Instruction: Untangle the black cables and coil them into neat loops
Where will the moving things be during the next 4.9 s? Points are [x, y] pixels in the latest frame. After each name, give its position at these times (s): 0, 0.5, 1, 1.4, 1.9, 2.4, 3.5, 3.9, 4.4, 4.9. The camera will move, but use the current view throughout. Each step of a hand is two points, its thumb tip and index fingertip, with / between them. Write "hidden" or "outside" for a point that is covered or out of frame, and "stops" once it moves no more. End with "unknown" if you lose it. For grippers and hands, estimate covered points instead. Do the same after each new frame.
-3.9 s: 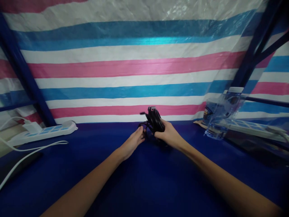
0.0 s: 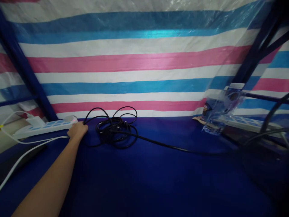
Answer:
black HDMI cable: hidden hidden hidden [171, 130] [156, 125] [157, 129] [139, 121] [151, 134] [155, 144] [160, 133]
tangled bunch of black cables: [115, 128] [118, 128] [115, 127] [116, 127] [117, 128] [111, 129] [104, 128] stops
left hand: [88, 125]/[84, 125] [100, 123]/[96, 113] [121, 134]/[130, 130] [123, 137]/[128, 128] [129, 134]/[135, 129] [118, 130]/[121, 130] [121, 114]/[123, 116] [142, 129]/[134, 115] [155, 141]/[157, 142] [147, 127]/[154, 133]

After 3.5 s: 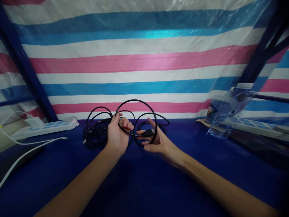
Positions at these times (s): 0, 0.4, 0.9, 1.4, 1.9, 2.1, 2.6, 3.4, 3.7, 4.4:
black HDMI cable: [141, 122] [153, 137] [157, 147] [163, 136] [222, 109] [192, 131] [161, 144] [199, 117] [167, 139] [203, 131]
left hand: [121, 115]/[124, 116] [144, 131]/[136, 116] [158, 144]/[160, 146] [149, 129]/[157, 136] [132, 133]/[136, 119] [135, 125]/[135, 124] [147, 129]/[149, 121] [144, 135]/[142, 137] [143, 127]/[145, 132] [154, 136]/[145, 113]
right hand: [146, 147]/[147, 119] [156, 124]/[154, 115] [161, 135]/[155, 118] [166, 119]/[169, 119] [235, 91]/[242, 92] [197, 111]/[194, 99] [165, 122]/[169, 125] [200, 100]/[192, 98] [167, 121]/[166, 120] [182, 110]/[179, 109]

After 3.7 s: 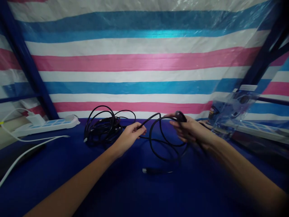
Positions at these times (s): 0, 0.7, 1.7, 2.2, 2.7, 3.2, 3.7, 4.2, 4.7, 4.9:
black HDMI cable: [169, 139] [206, 131] [159, 145] [159, 143] [150, 129] [155, 135] [153, 137] [154, 136] [160, 150] [159, 147]
left hand: [146, 127]/[147, 132] [157, 135]/[147, 113] [146, 138]/[144, 135] [151, 140]/[153, 135] [147, 122]/[144, 123] [151, 132]/[142, 141] [153, 135]/[140, 142] [150, 129]/[138, 142] [157, 152]/[140, 161] [149, 132]/[140, 147]
right hand: [170, 121]/[168, 120] [185, 109]/[182, 109] [160, 128]/[161, 131] [171, 132]/[160, 117] [159, 126]/[158, 122] [161, 128]/[162, 133] [160, 128]/[163, 135] [161, 127]/[162, 134] [163, 152]/[169, 162] [164, 139]/[167, 149]

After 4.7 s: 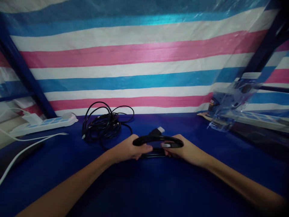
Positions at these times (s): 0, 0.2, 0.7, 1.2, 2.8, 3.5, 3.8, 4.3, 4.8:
black HDMI cable: [157, 145] [156, 141] [167, 122] stops
black HDMI cable: hidden hidden hidden hidden hidden [96, 95] [85, 61] [83, 60] [84, 102]
tangled bunch of black cables: [103, 124] [103, 124] [103, 124] [103, 124] hidden [110, 132] stops
left hand: [153, 147]/[137, 156] [146, 128]/[137, 142] unknown
right hand: [160, 146]/[167, 156] [161, 133]/[164, 143] [173, 121]/[174, 118] [178, 116]/[181, 116] [158, 129]/[155, 131] [157, 132]/[154, 133] [153, 126]/[151, 127] [107, 97]/[113, 97] [113, 86]/[118, 78]

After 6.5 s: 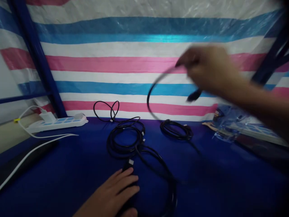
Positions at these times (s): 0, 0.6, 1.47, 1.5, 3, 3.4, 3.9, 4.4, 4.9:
black HDMI cable: [165, 145] [168, 170] [171, 139] [171, 137] [158, 125] [165, 134] [174, 136] [184, 153] [169, 138]
left hand: [134, 212]/[142, 193] [149, 176]/[147, 148] [163, 137]/[159, 134] [164, 138]/[159, 135] [147, 123]/[141, 135] [155, 126]/[147, 138] [157, 129]/[162, 140] [173, 150]/[169, 161] [171, 147]/[157, 147]
right hand: [182, 92]/[172, 94] outside/[158, 207] [181, 134]/[176, 127] [181, 132]/[177, 127] [171, 139]/[164, 127] [176, 130]/[175, 129] [182, 127]/[177, 126] [185, 132]/[181, 132] [177, 129]/[174, 129]

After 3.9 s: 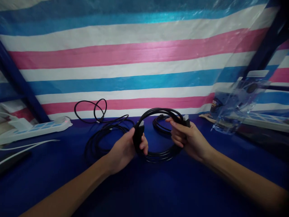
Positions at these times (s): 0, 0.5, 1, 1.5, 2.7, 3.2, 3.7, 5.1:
black HDMI cable: [160, 135] [171, 159] [155, 138] [156, 142] [155, 148] [156, 153] [157, 146] [165, 145]
left hand: [137, 129]/[145, 142] [153, 157]/[151, 172] [153, 151]/[138, 151] [152, 158]/[138, 164] [155, 131]/[153, 122] [158, 139]/[144, 144] [151, 138]/[145, 152] [147, 136]/[146, 145]
right hand: [170, 122]/[166, 122] [173, 129]/[169, 130] [166, 126]/[163, 126] [163, 136]/[160, 136] [166, 136]/[169, 139] [166, 141]/[167, 143] [170, 137]/[172, 137] [176, 133]/[177, 132]

